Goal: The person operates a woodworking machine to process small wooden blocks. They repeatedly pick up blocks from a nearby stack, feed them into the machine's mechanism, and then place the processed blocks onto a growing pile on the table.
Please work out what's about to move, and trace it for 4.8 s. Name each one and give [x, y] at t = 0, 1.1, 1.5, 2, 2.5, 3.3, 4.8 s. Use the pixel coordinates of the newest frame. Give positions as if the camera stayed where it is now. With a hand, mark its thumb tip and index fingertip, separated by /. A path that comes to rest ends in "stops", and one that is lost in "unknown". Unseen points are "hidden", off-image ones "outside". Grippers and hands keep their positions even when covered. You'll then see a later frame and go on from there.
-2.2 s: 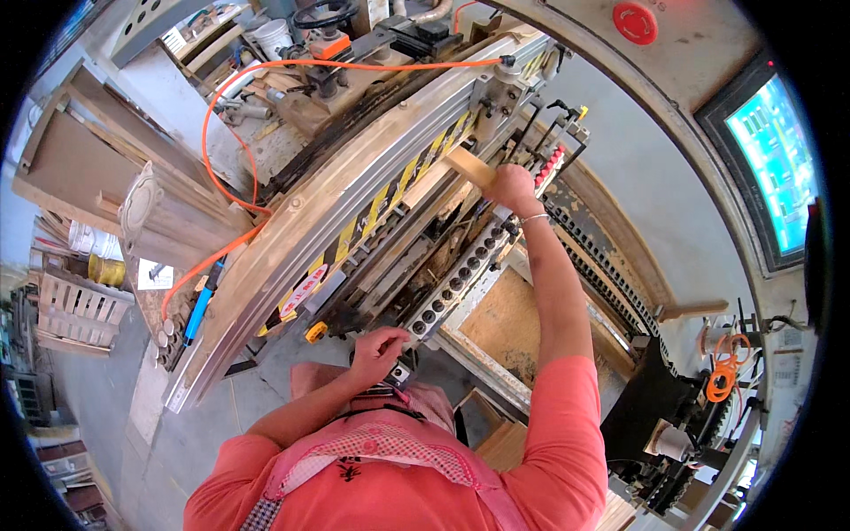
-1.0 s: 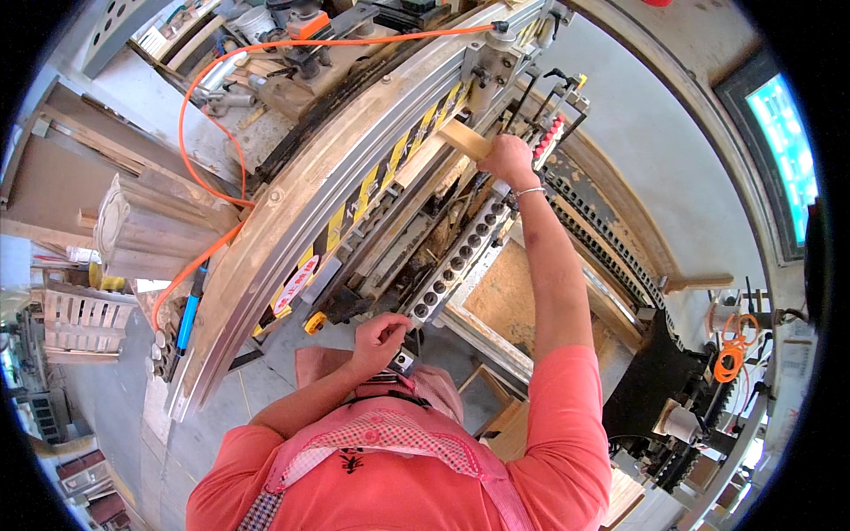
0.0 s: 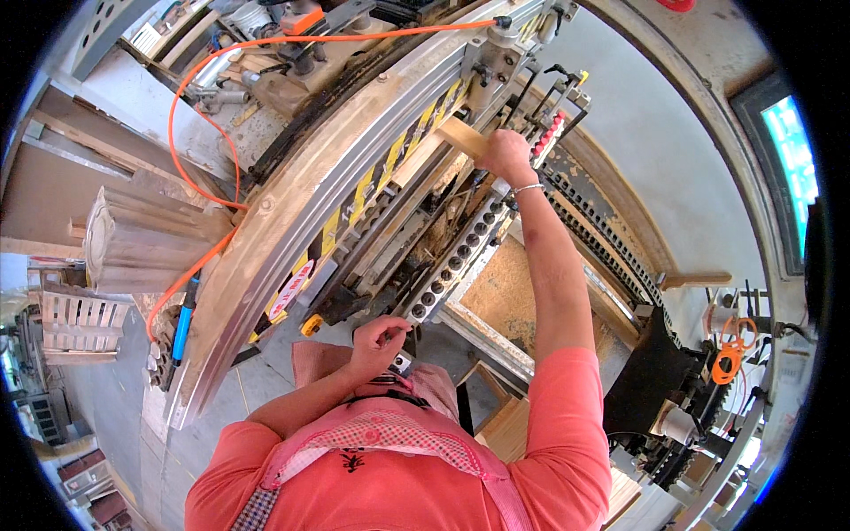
small light wooden block: hidden hidden hidden outside outside outside [514, 287]
left hand: [402, 334]/[405, 327] [398, 336]/[402, 328] [397, 323]/[403, 319] [406, 316]/[414, 310] [400, 303]/[409, 295] [398, 298]/[407, 292] [409, 337]/[416, 334]
right hand: [480, 162]/[495, 152] [474, 164]/[489, 151] [477, 162]/[494, 149] [507, 471]/[518, 470] outside outside [533, 287]/[551, 271]

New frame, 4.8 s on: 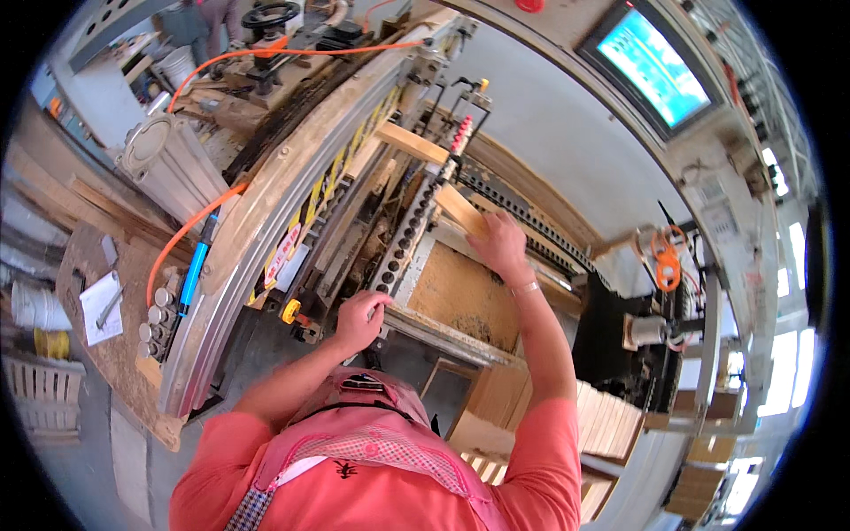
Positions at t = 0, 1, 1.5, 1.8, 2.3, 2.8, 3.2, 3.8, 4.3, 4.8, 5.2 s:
small light wooden block: [412, 143] [408, 214] [379, 276] [378, 279] stops
small light wooden block: [465, 214] [414, 195] [422, 158] [407, 137] [405, 138] stops
left hand: [381, 306]/[387, 301] [394, 285]/[383, 261] [395, 289]/[382, 272] [389, 292]/[384, 273] [378, 287]/[381, 274] stops
right hand: [475, 239]/[486, 223] [436, 232]/[436, 214] [434, 192]/[440, 175] [416, 163]/[424, 151] [410, 161]/[422, 152] stops

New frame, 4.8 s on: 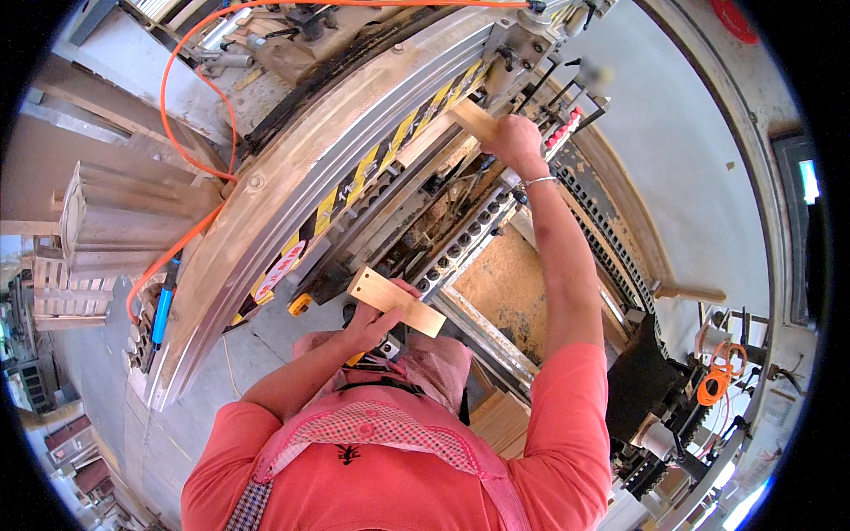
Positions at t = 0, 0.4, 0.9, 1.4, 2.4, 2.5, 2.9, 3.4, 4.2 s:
small light wooden block: [397, 301] [398, 302] [393, 307] [353, 336] [203, 307] [204, 307] [209, 302] [202, 318] hidden
small light wooden block: [479, 123] [481, 123] [480, 124] [482, 124] hidden hidden hidden [506, 147] [483, 126]
left hand: [401, 311]/[410, 289] [401, 311]/[411, 292] [401, 316]/[411, 295] [347, 346]/[356, 336] [195, 307]/[195, 303] [197, 306]/[197, 303] [204, 303]/[208, 298] [190, 324]/[191, 319] [386, 324]/[393, 317]
right hand: [486, 146]/[502, 138] [488, 146]/[503, 137] [489, 143]/[505, 136] [490, 140]/[510, 132] [521, 272]/[535, 255] [522, 285]/[537, 268] [511, 311]/[528, 299] [514, 287]/[525, 277] [489, 148]/[508, 132]

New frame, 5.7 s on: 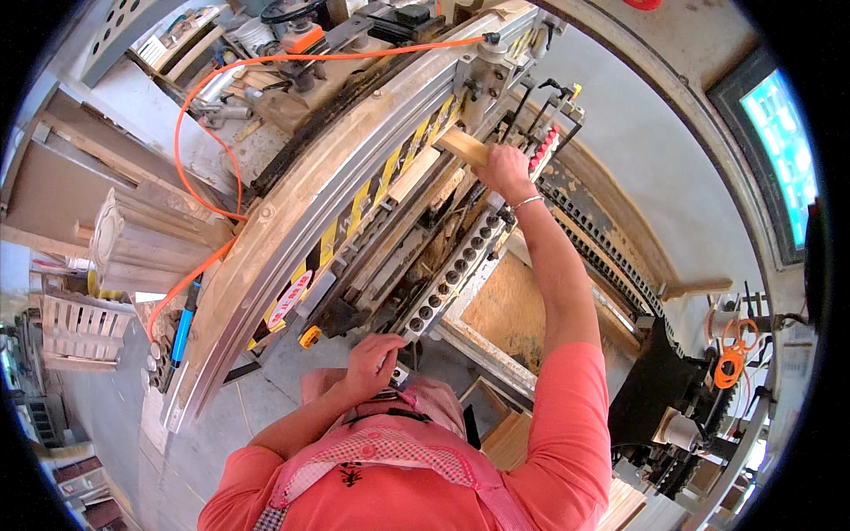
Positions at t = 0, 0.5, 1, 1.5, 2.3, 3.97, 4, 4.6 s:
small light wooden block: hidden hidden hidden hidden outside [549, 350] [543, 323] [477, 145]
left hand: [395, 350]/[401, 345] [397, 350]/[401, 344] [400, 350]/[404, 343] [402, 352]/[413, 349] [396, 328]/[406, 323] [406, 354]/[413, 352] [407, 355]/[414, 353] [399, 363]/[407, 359]
right hand: [475, 169]/[493, 161] [477, 167]/[492, 162] [477, 166]/[493, 157] [470, 377]/[486, 368] outside [549, 383]/[566, 374] [547, 355]/[563, 344] [491, 173]/[502, 163]

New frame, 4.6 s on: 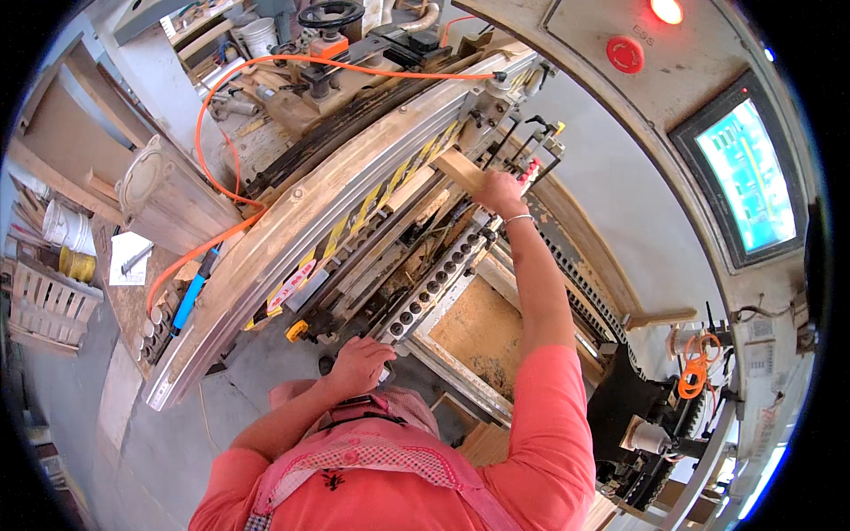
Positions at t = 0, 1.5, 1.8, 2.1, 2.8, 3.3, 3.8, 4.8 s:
small light wooden block: [461, 175] [397, 328] [396, 328] [396, 327] [397, 325] [400, 324] [361, 340] [172, 362]
small light wooden block: [467, 169] [466, 172] [467, 172] [467, 172] [465, 170] [463, 169] [460, 170] [471, 191]
left hand: [382, 362]/[390, 358] [411, 343]/[406, 317] [409, 343]/[404, 319] [406, 344]/[403, 317] [408, 345]/[404, 320] [410, 345]/[405, 319] [374, 349]/[376, 328] [166, 360]/[167, 357]
right hand: [477, 195]/[488, 187] [471, 198]/[487, 184] [470, 196]/[487, 189] [468, 196]/[486, 188] [467, 192]/[482, 184] [464, 189]/[480, 184] [467, 186]/[484, 184] [490, 230]/[499, 213]

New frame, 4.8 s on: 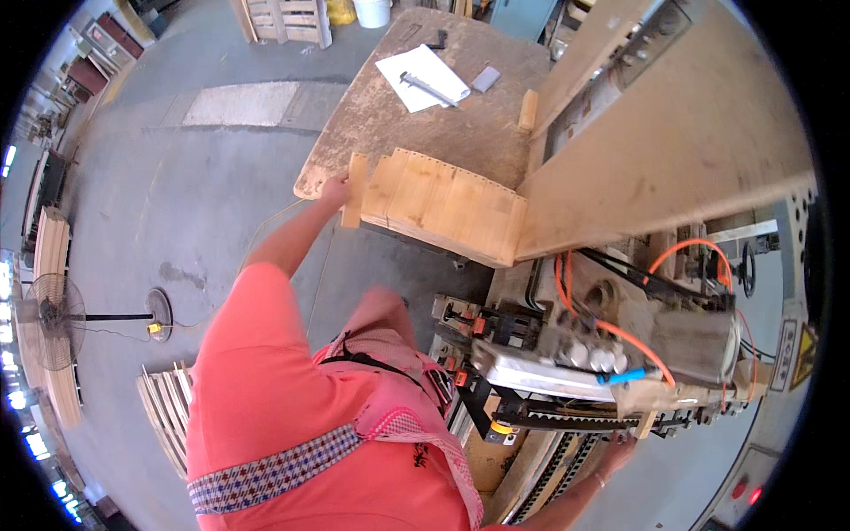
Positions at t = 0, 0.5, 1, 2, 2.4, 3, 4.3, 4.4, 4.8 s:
small light wooden block: [355, 190] [378, 187] [381, 190] [398, 196] hidden hidden hidden hidden hidden
small light wooden block: [645, 425] [645, 425] [645, 425] [645, 425] [645, 425] [651, 393] stops
left hand: [349, 180]/[350, 176] [379, 181]/[381, 182] [385, 201]/[385, 197] [477, 401]/[484, 407] [524, 426]/[534, 435] [521, 419]/[534, 430] unknown
right hand: [617, 430]/[630, 429] [579, 467]/[584, 471] [568, 372]/[574, 378] [520, 511]/[522, 514] [621, 442]/[631, 443] [631, 402]/[638, 404] stops

